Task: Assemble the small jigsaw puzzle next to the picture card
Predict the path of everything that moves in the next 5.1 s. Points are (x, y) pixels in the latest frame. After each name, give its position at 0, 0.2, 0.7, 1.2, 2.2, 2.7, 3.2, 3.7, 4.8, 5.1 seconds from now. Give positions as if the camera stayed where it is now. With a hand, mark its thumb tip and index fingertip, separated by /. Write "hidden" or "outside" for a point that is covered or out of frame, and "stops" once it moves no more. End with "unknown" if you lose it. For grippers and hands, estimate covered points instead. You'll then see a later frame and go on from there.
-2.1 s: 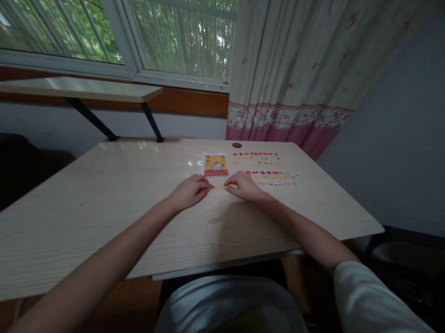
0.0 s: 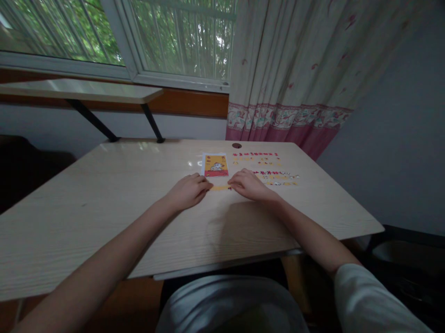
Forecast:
small red and yellow puzzle piece: (259, 164) (259, 164) (259, 164) (259, 164) (259, 164) (259, 164) (259, 164) hidden (259, 162) (245, 161)
left hand: (206, 190)/(211, 188) (200, 188)/(205, 189) (201, 185)/(207, 184) (216, 194)/(220, 188) (198, 187)/(206, 185) (198, 186)/(205, 185) (198, 186)/(205, 185) (198, 185)/(203, 184) (195, 183)/(200, 182) (205, 184)/(211, 183)
right hand: (232, 185)/(228, 185) (235, 183)/(233, 185) (231, 184)/(228, 184) (225, 189)/(222, 183) (233, 185)/(229, 183) (233, 185)/(229, 183) (233, 185)/(229, 183) (243, 173)/(241, 173) (261, 166)/(259, 165) (246, 165)/(244, 164)

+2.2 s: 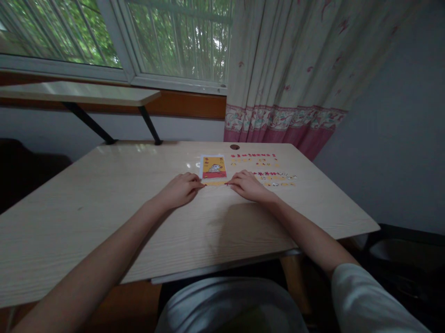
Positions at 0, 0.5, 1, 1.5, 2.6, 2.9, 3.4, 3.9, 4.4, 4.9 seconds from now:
small red and yellow puzzle piece: (257, 164) (257, 164) (257, 164) hidden (257, 163) (243, 163) (218, 183) (215, 184) (215, 185) (210, 190)
left hand: (197, 189)/(204, 187) (196, 188)/(204, 187) (196, 188)/(203, 187) (196, 187)/(201, 185) (193, 185)/(198, 184) (203, 186)/(209, 185) (214, 186)/(213, 189) (212, 185)/(211, 188) (212, 186)/(211, 189) (193, 180)/(195, 181)
right hand: (231, 186)/(227, 184) (231, 186)/(228, 184) (231, 186)/(227, 184) (241, 174)/(239, 174) (259, 167)/(257, 166) (244, 166)/(242, 165) (218, 184)/(220, 182) (219, 185)/(218, 185) (220, 186)/(218, 187) (212, 189)/(212, 190)

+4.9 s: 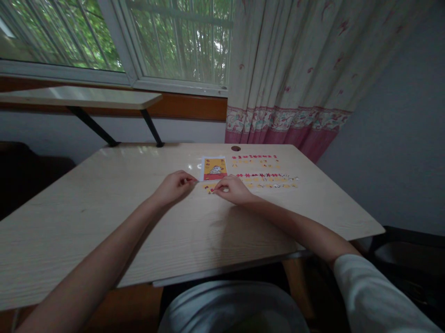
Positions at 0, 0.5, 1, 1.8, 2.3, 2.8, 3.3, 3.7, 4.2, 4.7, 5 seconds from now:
left hand: (194, 182)/(196, 182) (194, 187)/(202, 187) (193, 188)/(203, 187) (193, 189)/(204, 191) (192, 189)/(204, 191) (198, 190)/(203, 193) (195, 189)/(204, 190) (201, 191)/(208, 191) (203, 194)/(205, 194) (198, 188)/(205, 187) (196, 189)/(203, 190)
right hand: (213, 191)/(213, 192) (210, 189)/(210, 190) (210, 188)/(209, 189) (209, 189)/(210, 190) (208, 189)/(209, 190) (210, 192)/(208, 192) (218, 186)/(214, 187) (225, 187)/(221, 187) (225, 187)/(221, 187) (232, 185)/(227, 184) (232, 185)/(227, 186)

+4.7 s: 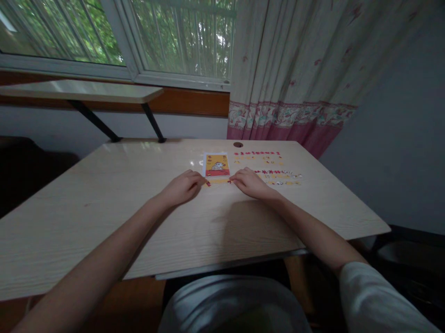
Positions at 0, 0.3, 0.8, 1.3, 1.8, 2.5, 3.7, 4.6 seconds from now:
right hand: (234, 181)/(230, 180) (234, 182)/(229, 182) (234, 182)/(229, 182) (235, 181)/(230, 182) (235, 182)/(230, 182) (243, 169)/(241, 172) (257, 159)/(259, 160) (291, 163)/(288, 162)

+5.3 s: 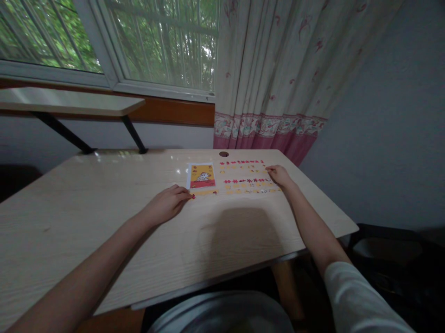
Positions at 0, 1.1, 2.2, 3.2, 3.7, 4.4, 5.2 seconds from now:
small yellow puzzle piece with red mark: hidden hidden hidden hidden (254, 166) (213, 196) (208, 201)
left hand: (186, 198)/(194, 198) (185, 199)/(194, 198) (186, 199)/(193, 199) (185, 199)/(193, 199) (186, 199)/(193, 199) (203, 205)/(205, 197) (204, 205)/(205, 201)
right hand: (269, 171)/(265, 169) (271, 169)/(266, 169) (261, 171)/(259, 171) (256, 168)/(255, 167) (256, 168)/(254, 167) (213, 202)/(213, 194) (210, 204)/(208, 199)

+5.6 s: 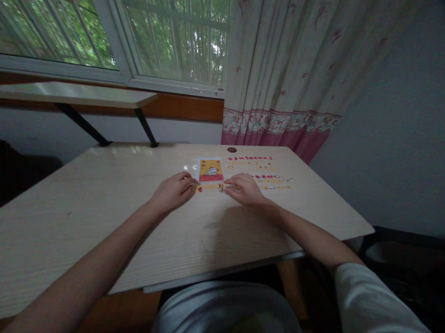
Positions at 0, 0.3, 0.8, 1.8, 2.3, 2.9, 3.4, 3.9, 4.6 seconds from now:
left hand: (195, 186)/(198, 184) (192, 188)/(198, 188) (191, 188)/(198, 188) (191, 189)/(198, 187) (190, 189)/(198, 187) (190, 189)/(198, 188) (194, 191)/(202, 192) stops
right hand: (224, 189)/(223, 184) (225, 191)/(225, 188) (225, 190)/(225, 187) (225, 189)/(224, 190) (224, 190)/(223, 189) (224, 191)/(221, 190) (224, 187)/(225, 187) (224, 186)/(225, 186) (238, 167)/(235, 167)

